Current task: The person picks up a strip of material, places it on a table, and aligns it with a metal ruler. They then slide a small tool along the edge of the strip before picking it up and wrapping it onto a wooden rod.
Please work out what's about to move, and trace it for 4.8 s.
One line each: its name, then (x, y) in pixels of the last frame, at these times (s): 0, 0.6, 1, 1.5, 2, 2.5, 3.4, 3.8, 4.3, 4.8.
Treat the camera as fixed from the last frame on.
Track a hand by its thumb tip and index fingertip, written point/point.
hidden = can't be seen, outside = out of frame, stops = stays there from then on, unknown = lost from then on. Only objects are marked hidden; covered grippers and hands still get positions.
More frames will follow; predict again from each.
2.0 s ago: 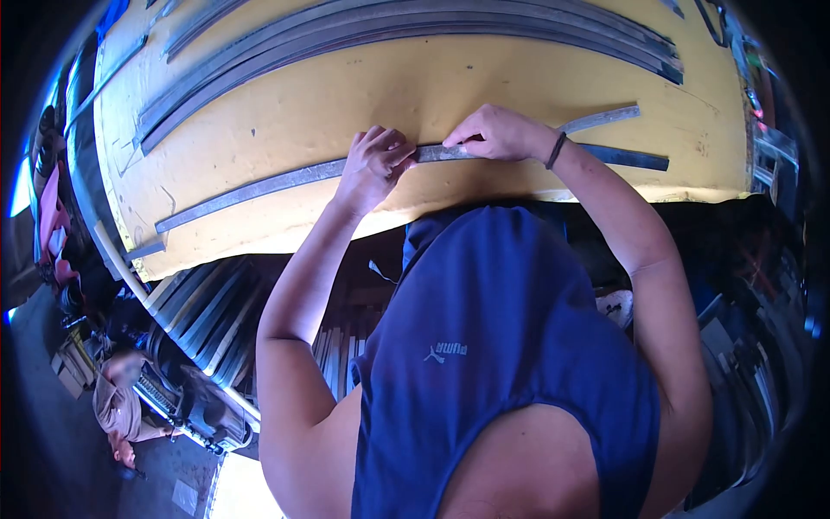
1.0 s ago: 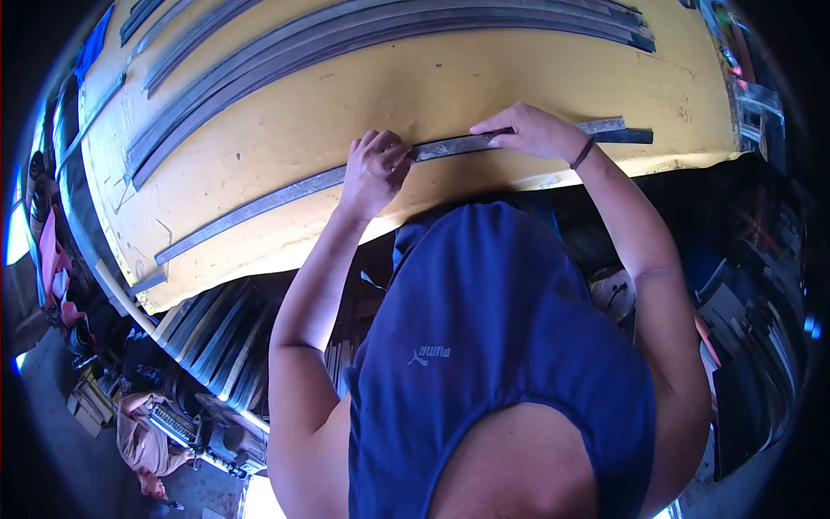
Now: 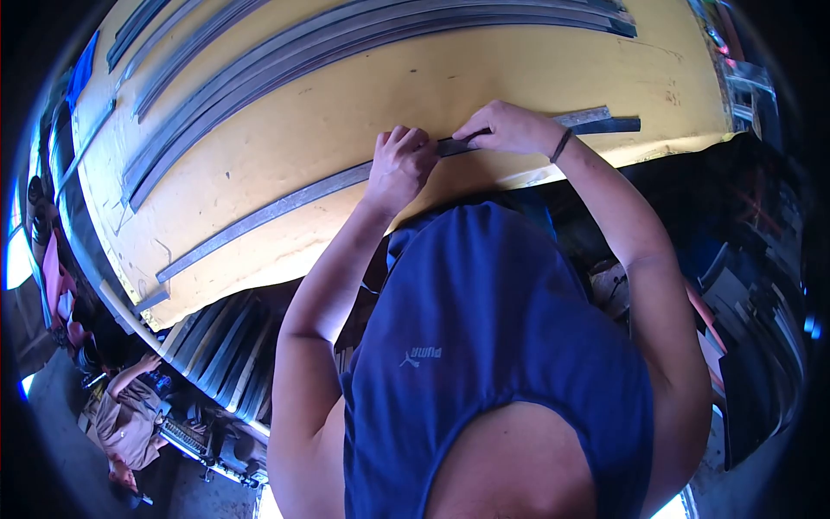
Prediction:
long grey layered strip: (367, 170) (380, 167) (386, 167) (395, 163) (408, 158) (428, 152) (441, 150) (448, 148) (453, 146) (475, 142)
left hand: (435, 158)/(434, 150) (440, 156)/(439, 149) (452, 155)/(449, 145) (457, 154)/(456, 143) (482, 147)/(482, 139) (490, 145)/(489, 132) (506, 142)/(504, 133) (515, 141)/(516, 132) (535, 141)/(535, 130) (549, 136)/(549, 128)
right hand: (476, 146)/(459, 136) (517, 136)/(499, 129) (515, 135)/(501, 129) (514, 135)/(501, 128) (532, 136)/(516, 120) (570, 131)/(556, 124) (567, 127)/(560, 123) (566, 125)/(559, 122) (564, 124)/(558, 121) (569, 126)/(564, 118)

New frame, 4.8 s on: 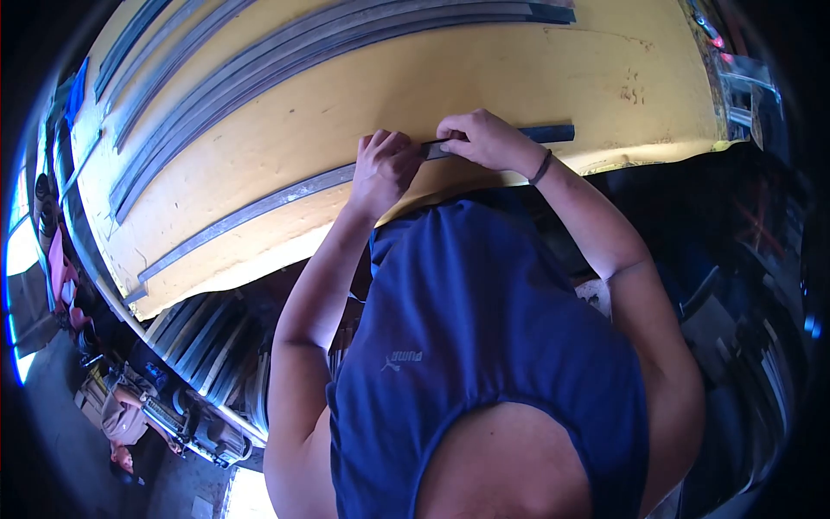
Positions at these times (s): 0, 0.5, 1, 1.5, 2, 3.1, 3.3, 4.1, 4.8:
long grey layered strip: (331, 179) (335, 178) (337, 178) (337, 176) (342, 175) (350, 173) (352, 172) (360, 170) (359, 169)
left hand: (421, 160)/(420, 151) (424, 157)/(423, 150) (445, 157)/(444, 143) (450, 156)/(448, 144) (462, 153)/(462, 146) (485, 149)/(487, 140) (486, 148)/(488, 139) (510, 146)/(511, 132) (517, 145)/(519, 133)
right hand: (449, 144)/(448, 135) (494, 140)/(492, 131) (494, 137)/(492, 132) (494, 138)/(492, 132) (516, 140)/(509, 121) (522, 142)/(516, 130) (532, 144)/(526, 128) (561, 130)/(562, 118) (554, 139)/(556, 131)

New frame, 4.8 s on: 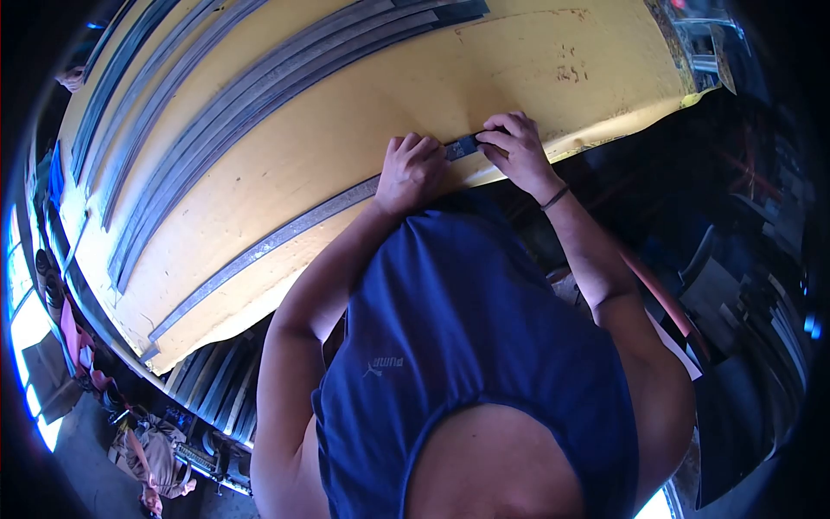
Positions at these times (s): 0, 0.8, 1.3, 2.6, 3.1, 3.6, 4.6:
long grey layered strip: (313, 215) (309, 217) (304, 198) stops
left hand: (444, 165)/(443, 153) (429, 181)/(423, 149) (347, 242)/(307, 209) (320, 250)/(274, 231) (322, 242)/(281, 227) (372, 221)/(328, 200) (255, 280)/(217, 268)
right hand: (485, 147)/(483, 139) (470, 168)/(466, 140) (456, 190)/(459, 139) (414, 206)/(415, 165) (433, 211)/(430, 164) (476, 177)/(486, 133) (446, 165)/(442, 143)

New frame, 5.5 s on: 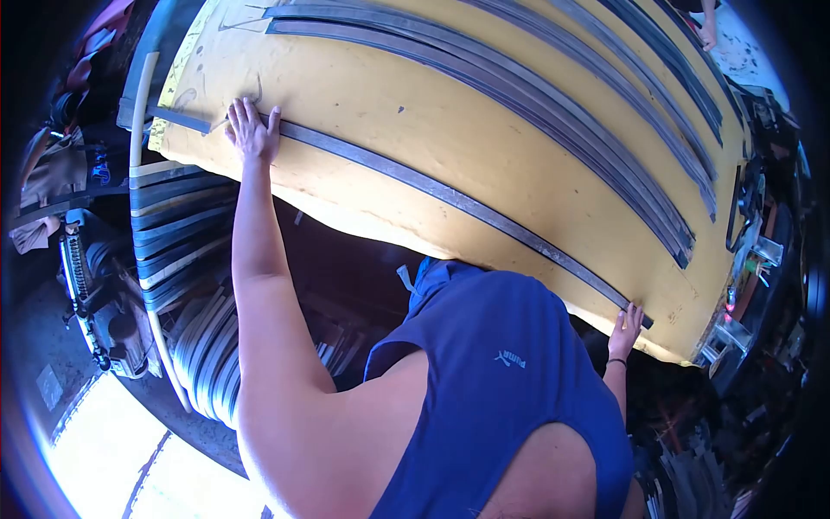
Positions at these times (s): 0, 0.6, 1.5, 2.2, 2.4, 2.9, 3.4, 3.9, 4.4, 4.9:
long grey layered strip: (469, 205) (469, 205) (572, 215) (523, 109) stops
left hand: (278, 109)/(242, 98) (450, 201)/(454, 167) (373, 195)/(383, 171) (382, 56)/(363, 18) (429, 69)/(406, 36) (427, 47)/(395, 25) (428, 88)/(391, 66) (457, 222)/(421, 199) (463, 225)/(430, 201) (458, 231)/(429, 204)
right hand: (622, 313)/(632, 302) (613, 307)/(625, 292) (703, 315)/(709, 313) (684, 222)/(698, 213) (647, 213)/(663, 200) (633, 195)/(651, 190) unknown

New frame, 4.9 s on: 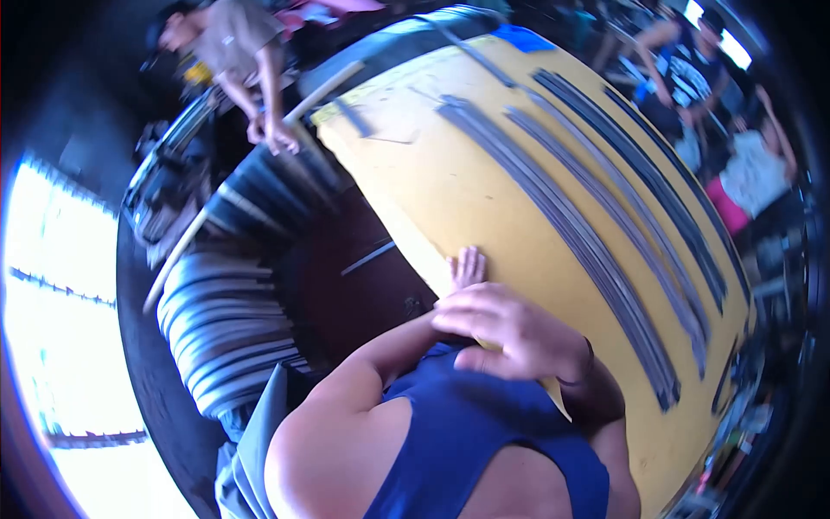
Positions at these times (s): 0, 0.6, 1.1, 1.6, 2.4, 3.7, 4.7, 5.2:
long brown strip: hidden (286, 157) (286, 157) (286, 157) (262, 119) (306, 118) (388, 97) (379, 89)
left hand: (491, 287)/(481, 257) (374, 242)/(370, 246) (324, 328)/(317, 334) (306, 206)/(301, 210) (275, 112)/(279, 115) (255, 74)/(268, 75) (273, 218)/(284, 228) (290, 285)/(289, 293)
right hand: (464, 358)/(451, 317) (461, 243)/(471, 230) (459, 236)/(466, 224) (393, 210)/(398, 197) (308, 185)/(324, 158) (371, 196)/(385, 185) (400, 115)/(408, 109) (390, 113)/(398, 107)

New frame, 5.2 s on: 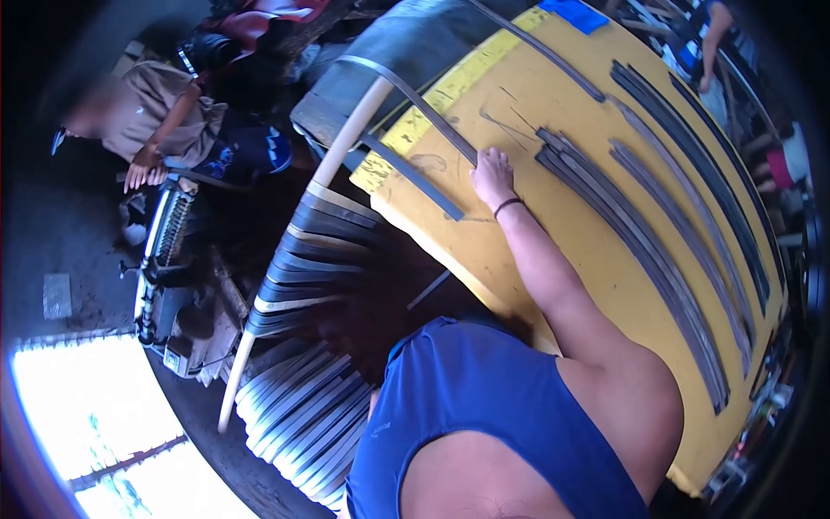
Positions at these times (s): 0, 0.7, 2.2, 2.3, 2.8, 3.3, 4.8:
long brown strip: (432, 117) (416, 110) (412, 59) stops
bunch of black and tan strips: (311, 263) (311, 263) (311, 260) (311, 261) (312, 261) (311, 261) (299, 280)
left hand: (390, 384)/(388, 388) (336, 330)/(335, 335) (277, 312)/(270, 319) (261, 314)/(258, 319) (259, 330)/(257, 332) (266, 325)/(260, 329) (304, 322)/(302, 324)
right hand: (475, 171)/(484, 158) (511, 226)/(518, 220) (365, 262)/(357, 243) (347, 256)/(342, 235) (309, 216)/(311, 210) (299, 236)/(300, 224) (268, 240)/(265, 245)

